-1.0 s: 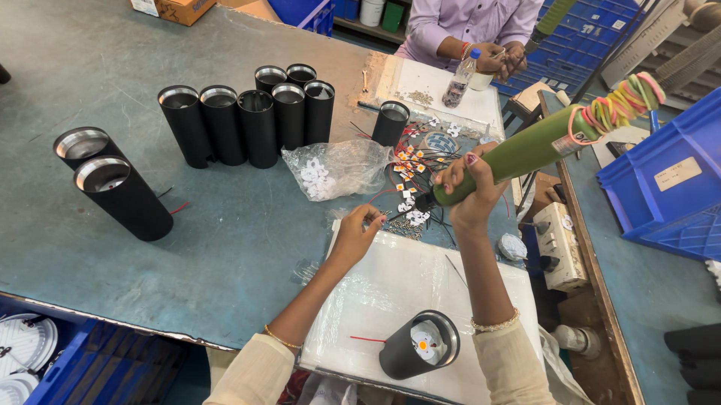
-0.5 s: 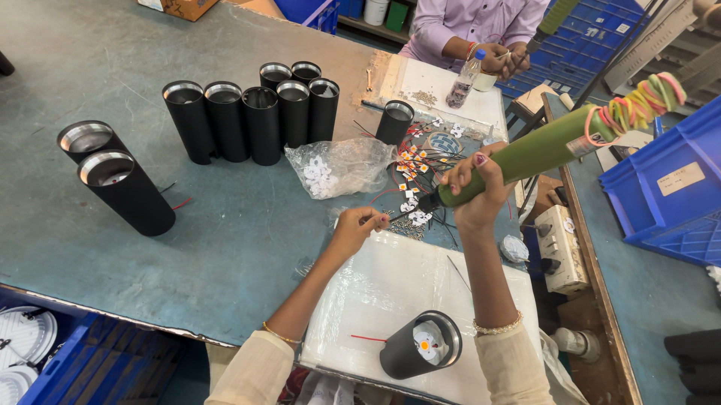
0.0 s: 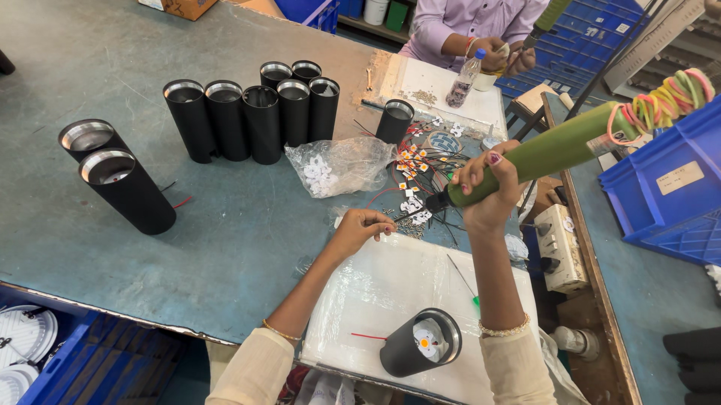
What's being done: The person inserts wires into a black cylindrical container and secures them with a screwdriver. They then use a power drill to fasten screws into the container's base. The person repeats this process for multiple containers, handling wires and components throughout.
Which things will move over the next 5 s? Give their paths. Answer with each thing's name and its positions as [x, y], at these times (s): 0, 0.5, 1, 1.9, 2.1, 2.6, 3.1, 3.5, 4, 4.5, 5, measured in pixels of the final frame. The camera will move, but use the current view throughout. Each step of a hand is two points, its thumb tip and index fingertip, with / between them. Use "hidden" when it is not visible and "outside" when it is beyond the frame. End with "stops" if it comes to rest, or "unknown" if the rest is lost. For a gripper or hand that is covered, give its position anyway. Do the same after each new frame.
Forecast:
green electric screwdriver: [548, 153] [549, 154] [552, 160] [640, 228] [620, 292] [612, 321] [599, 292] [598, 291] [590, 287] [575, 277] [580, 260]
small metal screw: [393, 223] [396, 224] [398, 226] [434, 257] [436, 294] [443, 321] hidden hidden hidden hidden hidden
left hand: [389, 226]/[393, 227] [393, 227]/[397, 228] [396, 231]/[397, 228] [412, 344]/[414, 305] [431, 381]/[427, 334] [423, 372]/[413, 346] stops
right hand: [496, 156]/[494, 158] [498, 159]/[496, 162] [499, 162]/[497, 166] [654, 225]/[626, 221] [716, 292]/[682, 311] [676, 334]/[639, 306] [602, 303]/[581, 282] [601, 300]/[580, 280] [590, 296]/[570, 280] [537, 287]/[532, 276] [569, 273]/[550, 263]

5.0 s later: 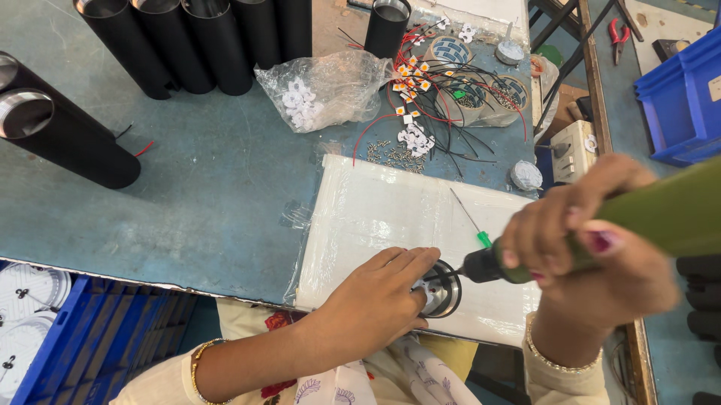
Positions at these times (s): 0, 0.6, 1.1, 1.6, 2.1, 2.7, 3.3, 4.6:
green electric screwdriver: [636, 220] [672, 327] [696, 301] [690, 233] [674, 178] [657, 171] [633, 160] [653, 155]
left hand: [421, 333]/[409, 298] [381, 195]/[385, 186] [356, 152]/[357, 154] [404, 195]/[406, 188] [424, 227]/[424, 222] [425, 228]/[428, 223] [424, 227]/[424, 220] [431, 232]/[437, 215]
right hand: [616, 238]/[588, 223] outside [676, 303]/[645, 297] [634, 232]/[615, 239] [609, 176]/[594, 178] [588, 171]/[576, 171] [549, 165]/[548, 165] [714, 201]/[569, 174]

